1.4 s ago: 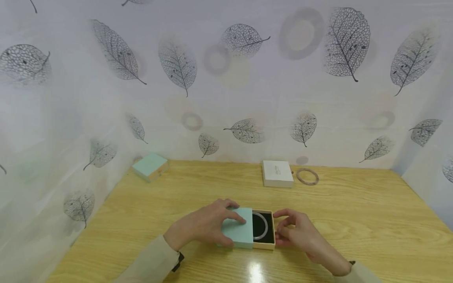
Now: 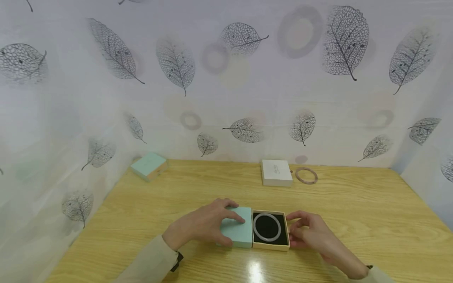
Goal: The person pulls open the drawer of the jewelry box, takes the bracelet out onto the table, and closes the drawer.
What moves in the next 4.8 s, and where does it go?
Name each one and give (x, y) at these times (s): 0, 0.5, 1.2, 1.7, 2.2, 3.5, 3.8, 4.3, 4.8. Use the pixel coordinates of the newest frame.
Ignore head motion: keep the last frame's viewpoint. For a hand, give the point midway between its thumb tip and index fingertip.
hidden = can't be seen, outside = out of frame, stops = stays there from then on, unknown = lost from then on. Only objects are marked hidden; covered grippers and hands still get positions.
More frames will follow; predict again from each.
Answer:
pale translucent bracelet: (267, 227) (267, 227) (266, 226) (269, 223) (270, 223) (268, 205) (266, 201) (260, 198) (255, 196)
right hand: (289, 226) (287, 219) (278, 225) (279, 216) (277, 214) (278, 200) (275, 197) (270, 196) (264, 195)

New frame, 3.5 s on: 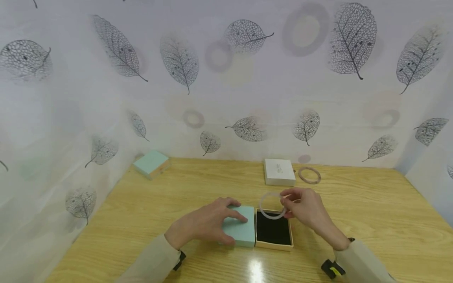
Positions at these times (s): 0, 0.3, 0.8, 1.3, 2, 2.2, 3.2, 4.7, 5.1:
pale translucent bracelet: (273, 205) (270, 201) (265, 198) (260, 196) (254, 194) (252, 193) (246, 185) (247, 176) (247, 175)
right hand: (281, 200) (278, 196) (273, 195) (267, 195) (259, 192) (258, 193) (251, 190) (248, 181) (250, 183)

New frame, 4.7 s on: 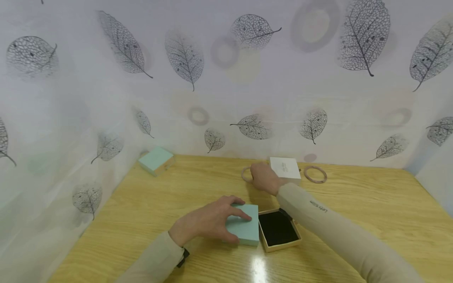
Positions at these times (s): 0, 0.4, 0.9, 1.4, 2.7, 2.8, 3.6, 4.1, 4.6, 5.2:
right hand: (253, 180) (254, 181) (272, 192) (295, 214) (291, 224) (291, 224) (289, 220) (287, 221) (285, 220) (280, 220)

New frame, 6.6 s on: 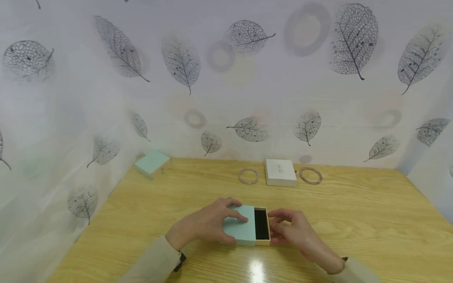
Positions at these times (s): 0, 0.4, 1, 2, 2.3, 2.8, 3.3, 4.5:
right hand: (270, 222) (268, 222) (265, 222) (261, 221) (260, 221) (258, 221) (257, 221) (276, 228)

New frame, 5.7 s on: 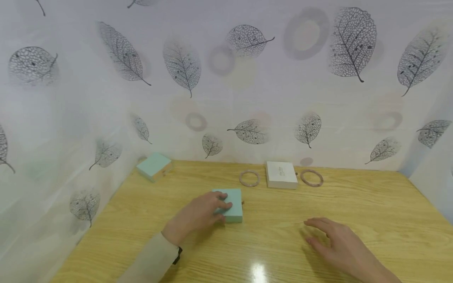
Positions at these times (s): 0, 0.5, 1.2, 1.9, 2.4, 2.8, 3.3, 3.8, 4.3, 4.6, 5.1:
mint green jewelry box with drawer: (227, 204) (224, 197) (223, 183) (223, 176) stops
mint green jewelry box with orange tab: (154, 167) (154, 167) (154, 167) (154, 167) (154, 167) (154, 167) (154, 165) (154, 168) (158, 177) (161, 181) (161, 182)
left hand: (228, 215) (225, 205) (224, 191) (226, 182) (226, 180) (200, 170) (161, 178) (160, 182) (161, 191) (161, 187) (162, 181)

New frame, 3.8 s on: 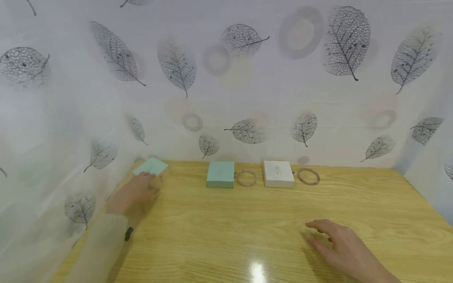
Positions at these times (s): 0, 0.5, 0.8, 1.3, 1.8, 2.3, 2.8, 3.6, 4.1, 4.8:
mint green jewelry box with orange tab: (150, 169) (154, 178) (157, 182) (157, 183) (160, 189) (167, 195) (174, 204) (176, 206) (179, 209) (182, 211)
left hand: (156, 183) (158, 191) (158, 188) (158, 182) (162, 189) (168, 196) (173, 206) (177, 210) (182, 213) (186, 215)

